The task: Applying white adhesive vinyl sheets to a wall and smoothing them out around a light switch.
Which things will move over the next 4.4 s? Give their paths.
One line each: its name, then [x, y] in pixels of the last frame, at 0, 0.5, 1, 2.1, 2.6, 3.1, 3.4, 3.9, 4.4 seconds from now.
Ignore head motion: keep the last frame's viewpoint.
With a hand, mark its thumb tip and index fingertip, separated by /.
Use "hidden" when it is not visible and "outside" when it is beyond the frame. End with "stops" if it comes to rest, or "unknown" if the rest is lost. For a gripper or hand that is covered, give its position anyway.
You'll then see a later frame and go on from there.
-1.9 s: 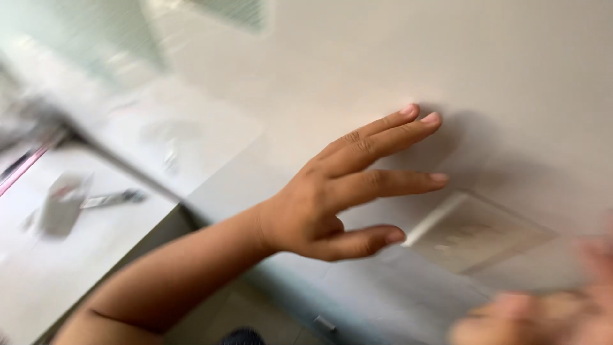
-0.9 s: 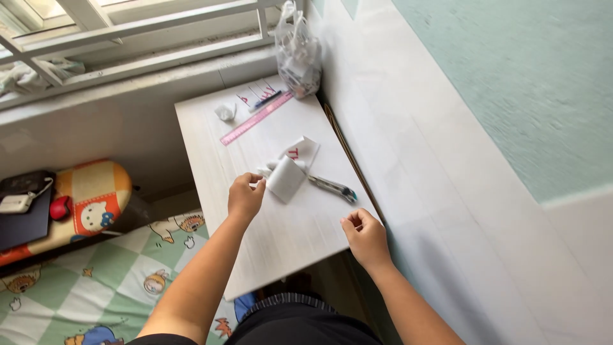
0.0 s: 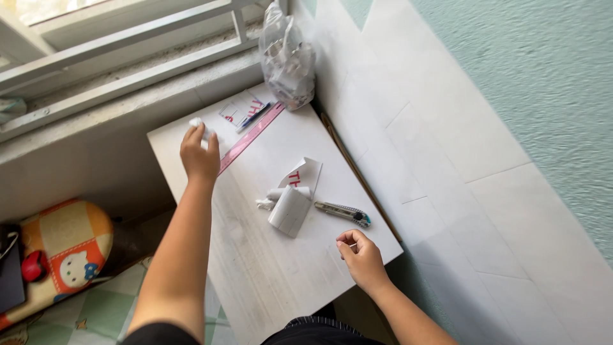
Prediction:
crumpled white wipe: [200, 129] outside hidden hidden hidden hidden hidden hidden hidden
left hand: [215, 137]/[204, 127] [440, 249]/[432, 219] outside unknown
right hand: [340, 244]/[338, 246] [425, 292]/[455, 258] outside unknown

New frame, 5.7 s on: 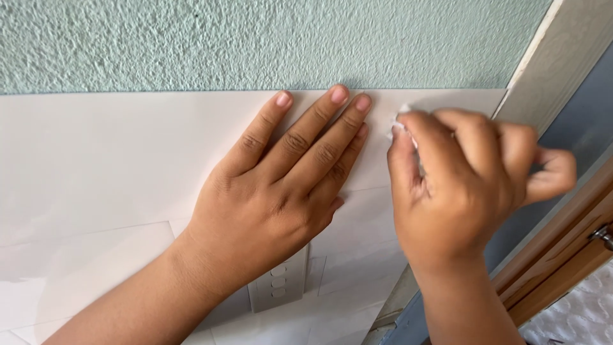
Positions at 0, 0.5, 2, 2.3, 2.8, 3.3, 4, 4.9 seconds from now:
crumpled white wipe: [404, 129] [376, 160] [384, 191] [404, 168] [387, 197] [414, 171] [403, 187] [443, 147]
left hand: [341, 174]/[368, 123] [343, 187]/[361, 128] [344, 181]/[360, 118] [352, 186]/[361, 115] [348, 183]/[361, 113] [350, 185]/[366, 114] [352, 182]/[367, 114] [359, 207]/[360, 133]
right hand: [409, 119]/[397, 129] [387, 148]/[381, 152] [374, 157]/[373, 161] [381, 145]/[393, 161] [367, 164]/[380, 183] [392, 138]/[405, 153] [379, 160]/[392, 174] [437, 143]/[439, 139]

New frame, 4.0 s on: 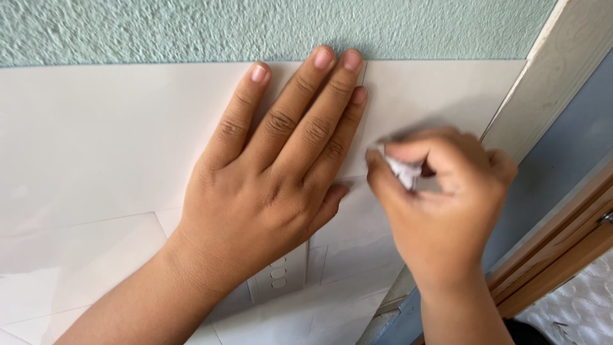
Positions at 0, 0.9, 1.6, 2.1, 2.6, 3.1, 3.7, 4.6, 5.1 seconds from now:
crumpled white wipe: [401, 169] [445, 124] [437, 129] [406, 162] [444, 128] [421, 148] [405, 153] [393, 160] [390, 169]
left hand: [347, 164]/[363, 87] [354, 191]/[355, 108] [352, 191]/[353, 110] [353, 191]/[357, 107] [356, 190]/[360, 109] [356, 193]/[360, 111] [365, 189]/[361, 109] [370, 193]/[359, 103] [370, 192]/[358, 104]
right hand: [376, 139]/[390, 154] [439, 120]/[441, 115] [429, 115]/[430, 118] [411, 145]/[407, 148] [441, 114]/[437, 119] [414, 139]/[410, 137] [399, 153]/[395, 153] [395, 152]/[387, 156] [395, 160]/[384, 163]

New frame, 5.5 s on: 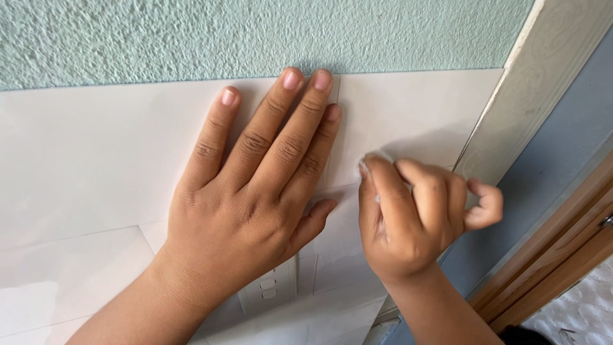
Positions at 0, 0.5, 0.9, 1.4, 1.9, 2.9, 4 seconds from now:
crumpled white wipe: [373, 165] [372, 164] [362, 180] [368, 161] [358, 175] [375, 177] [463, 148]
left hand: [346, 198]/[336, 107] [345, 193]/[336, 105] [348, 196]/[336, 111] [344, 193]/[343, 110] [341, 192]/[342, 111] [340, 195]/[343, 114] [353, 205]/[352, 114]
right hand: [379, 157]/[367, 159] [369, 164]/[366, 160] [366, 168]/[361, 168] [369, 157]/[362, 158] [362, 168]/[356, 166] [368, 154]/[367, 156] [461, 134]/[467, 131]

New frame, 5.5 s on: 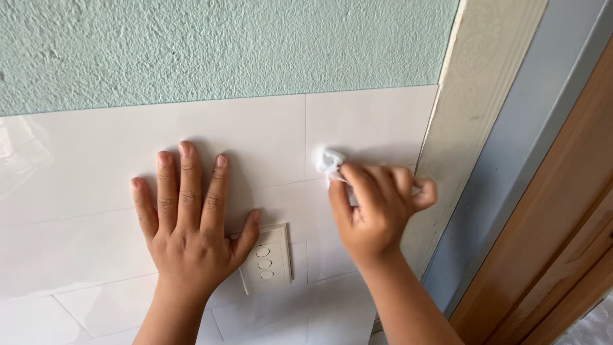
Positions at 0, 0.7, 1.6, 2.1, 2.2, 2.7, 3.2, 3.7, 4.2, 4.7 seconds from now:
crumpled white wipe: [330, 164] [392, 125] [344, 130] [341, 117] [336, 119] [322, 242] [331, 244] [312, 270] [318, 211] [313, 222]
left hand: [258, 213]/[222, 158] [257, 212]/[221, 159] [266, 220]/[229, 161] [264, 221]/[226, 163] [266, 223]/[228, 165] [232, 236]/[213, 190] [211, 273]/[189, 239] [204, 284]/[184, 248] [198, 277]/[185, 247] [198, 275]/[184, 244]
right hand: [347, 164]/[348, 169] [403, 130]/[395, 129] [359, 144]/[353, 155] [360, 135]/[352, 149] [357, 137]/[348, 151] [336, 233]/[332, 249] [338, 246]/[348, 239] [315, 276]/[322, 268] [319, 215]/[325, 216] [323, 216]/[315, 223]

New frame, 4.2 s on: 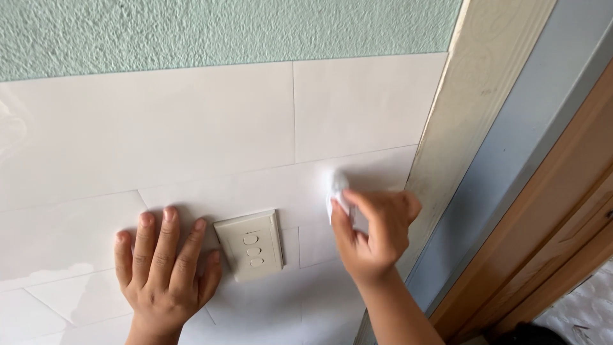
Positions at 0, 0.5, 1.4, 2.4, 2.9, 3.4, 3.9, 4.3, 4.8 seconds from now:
crumpled white wipe: [338, 192] [331, 202] [337, 177] [350, 186] [348, 188] [380, 193] [373, 193] [363, 201] [360, 205]
right hand: [339, 195]/[345, 197] [342, 197]/[334, 204] [352, 186]/[333, 183] [360, 182]/[349, 186] [359, 187]/[349, 192] [389, 192]/[382, 194] [383, 192]/[373, 194] [373, 199]/[363, 200] [371, 199]/[363, 202]

